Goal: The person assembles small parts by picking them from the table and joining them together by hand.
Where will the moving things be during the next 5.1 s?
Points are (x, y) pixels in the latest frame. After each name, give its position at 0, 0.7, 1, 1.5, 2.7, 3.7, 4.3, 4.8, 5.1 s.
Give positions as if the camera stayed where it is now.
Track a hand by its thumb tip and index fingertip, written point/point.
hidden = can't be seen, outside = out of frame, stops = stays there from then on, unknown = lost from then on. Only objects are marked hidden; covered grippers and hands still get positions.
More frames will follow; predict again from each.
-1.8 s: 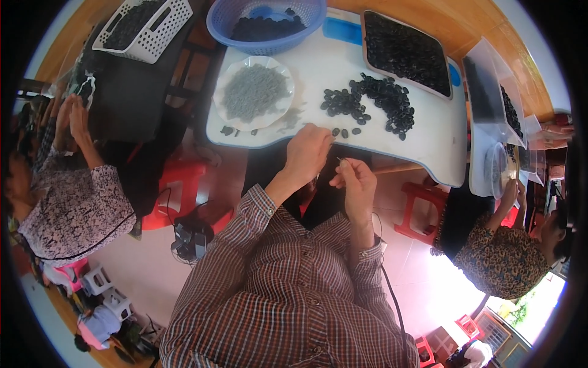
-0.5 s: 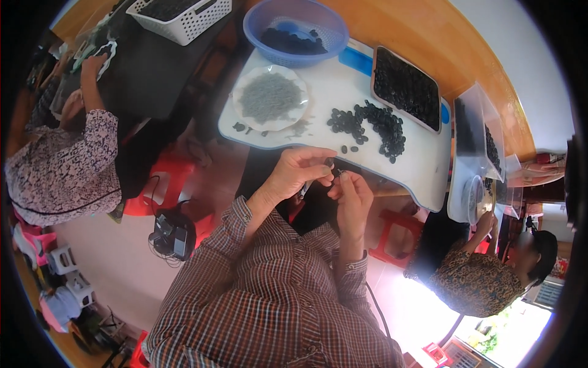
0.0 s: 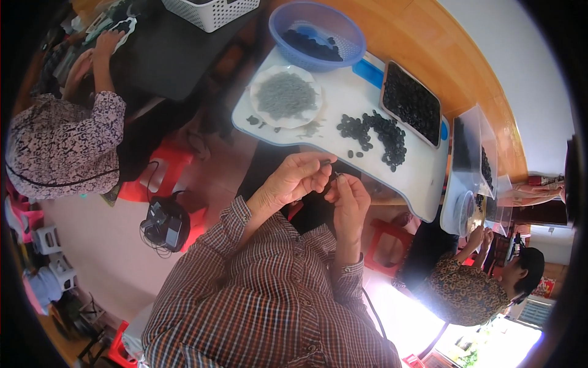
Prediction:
black oval cap: (325, 163) (320, 169) (320, 173) (319, 174) (323, 183) (328, 183) (328, 186) (321, 201) (322, 193)
small black base piece: (335, 176) (327, 176) (326, 180) (325, 181) (327, 188) (330, 186) (328, 188) (321, 203) (323, 194)
left hand: (315, 162)/(331, 156) (319, 177)/(324, 161) (317, 179)/(324, 164) (316, 181)/(323, 166) (322, 190)/(330, 176) (326, 190)/(333, 178) (326, 192)/(332, 183) (320, 208)/(326, 200) (320, 200)/(328, 186)
right hand: (344, 178)/(338, 176) (336, 179)/(330, 177) (334, 181)/(328, 178) (332, 181)/(326, 181) (334, 190)/(330, 190) (336, 186)/(330, 187) (333, 189)/(332, 189) (325, 202)/(325, 203) (330, 195)/(324, 193)

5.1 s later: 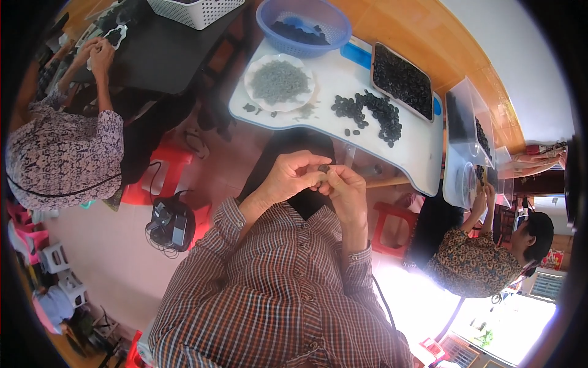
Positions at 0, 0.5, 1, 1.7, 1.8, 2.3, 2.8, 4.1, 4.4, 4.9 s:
black oval cap: (323, 168) (324, 162) (328, 153) hidden hidden hidden hidden hidden hidden hidden
small black base piece: (324, 170) (324, 163) (329, 154) hidden hidden hidden hidden hidden hidden hidden
left hand: (322, 176)/(329, 162) (322, 168)/(329, 156) (328, 158)/(334, 149) (315, 48)/(313, 39) (317, 38)/(312, 31) (335, 114)/(336, 110) (333, 149)/(333, 144) (331, 139)/(332, 142) (328, 141)/(328, 145) (322, 142)/(323, 149)
right hand: (331, 171)/(325, 170) (330, 165)/(325, 166) (335, 157)/(330, 158) (334, 151)/(328, 152) (333, 152)/(327, 153) (337, 151)/(333, 153) (368, 123)/(369, 120) (339, 144)/(337, 140) (335, 148)/(334, 143) (329, 151)/(331, 143)

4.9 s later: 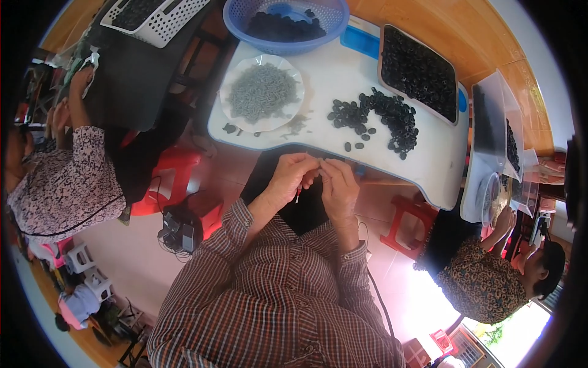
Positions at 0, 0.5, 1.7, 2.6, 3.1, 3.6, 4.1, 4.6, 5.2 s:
left hand: (317, 159)/(319, 167) (312, 148)/(310, 144) (303, 155)/(309, 145) (309, 151)/(310, 143) (308, 155)/(313, 144) (310, 153)/(312, 147) (316, 152)/(313, 146) (315, 153)/(312, 149) (315, 158)/(317, 157)
right hand: (325, 170)/(326, 162) (335, 169)/(338, 162) (331, 167)/(334, 162) (331, 167)/(333, 162) unknown

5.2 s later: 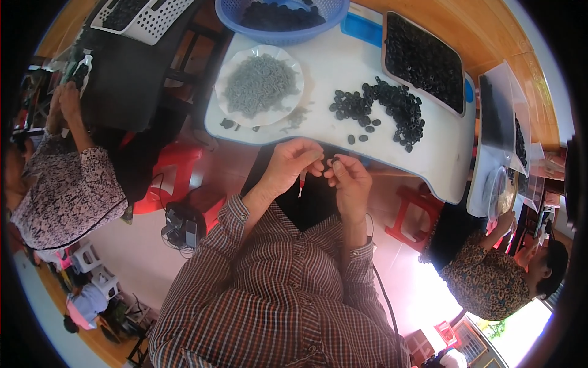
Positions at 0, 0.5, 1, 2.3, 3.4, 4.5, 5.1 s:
left hand: (316, 153)/(319, 151) (319, 153)/(323, 150) (320, 152)/(325, 157) (321, 156)/(325, 161) (321, 157)/(324, 162) (322, 159)/(320, 159) (320, 154)/(320, 155)

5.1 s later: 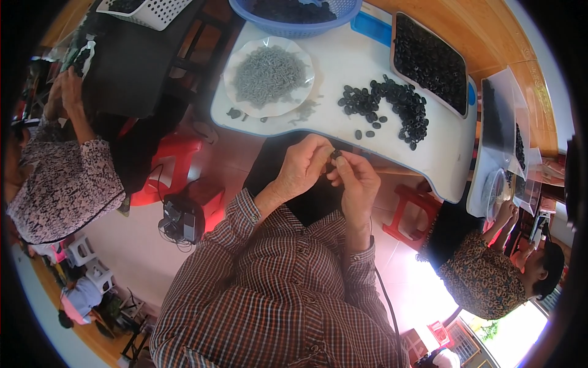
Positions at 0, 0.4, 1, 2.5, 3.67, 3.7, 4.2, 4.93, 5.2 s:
small black base piece: (336, 155) (335, 158) (336, 157) hidden (364, 161) (365, 162) (361, 159) (358, 159) (352, 159)
black oval cap: (358, 134) (358, 134) (358, 134) (359, 134) (346, 151) (346, 151) (347, 153) (346, 155) (343, 149)
left hand: (330, 148)/(329, 149) (330, 150)/(329, 148) (331, 153)/(327, 153) (358, 139)/(356, 130) (343, 158)/(350, 148) (342, 159)/(349, 148) (342, 162)/(348, 148) (339, 152)/(345, 151) (336, 148)/(344, 143)

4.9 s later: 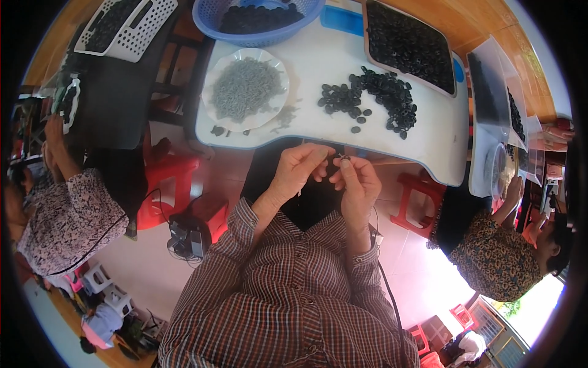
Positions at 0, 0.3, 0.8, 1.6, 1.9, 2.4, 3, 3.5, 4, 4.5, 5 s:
small black base piece: (345, 158) (339, 160) (335, 161) (334, 162) (334, 163) (331, 164) (328, 172) (327, 176) (327, 179) (331, 175) (326, 174)
black oval cap: (331, 156) (328, 150) (326, 154) (327, 160) (328, 160) (327, 162) (326, 171) stops
left hand: (325, 154)/(332, 152) (320, 151)/(329, 143) (325, 163)/(331, 145) (327, 167)/(334, 149) (328, 168)/(334, 151) (326, 171)/(332, 155) (324, 178)/(330, 164) (324, 182)/(331, 171) (323, 185)/(332, 176) (330, 185)/(337, 170) (326, 183)/(331, 167)
right hand: (347, 162)/(344, 159) (342, 164)/(339, 163) (339, 163)/(337, 164) (338, 164)/(334, 165) (337, 165)/(335, 166) (335, 166)/(331, 167) (333, 175)/(331, 173) (332, 178)/(331, 177) (330, 180)/(332, 182) (338, 176)/(335, 177) (334, 174)/(330, 177)

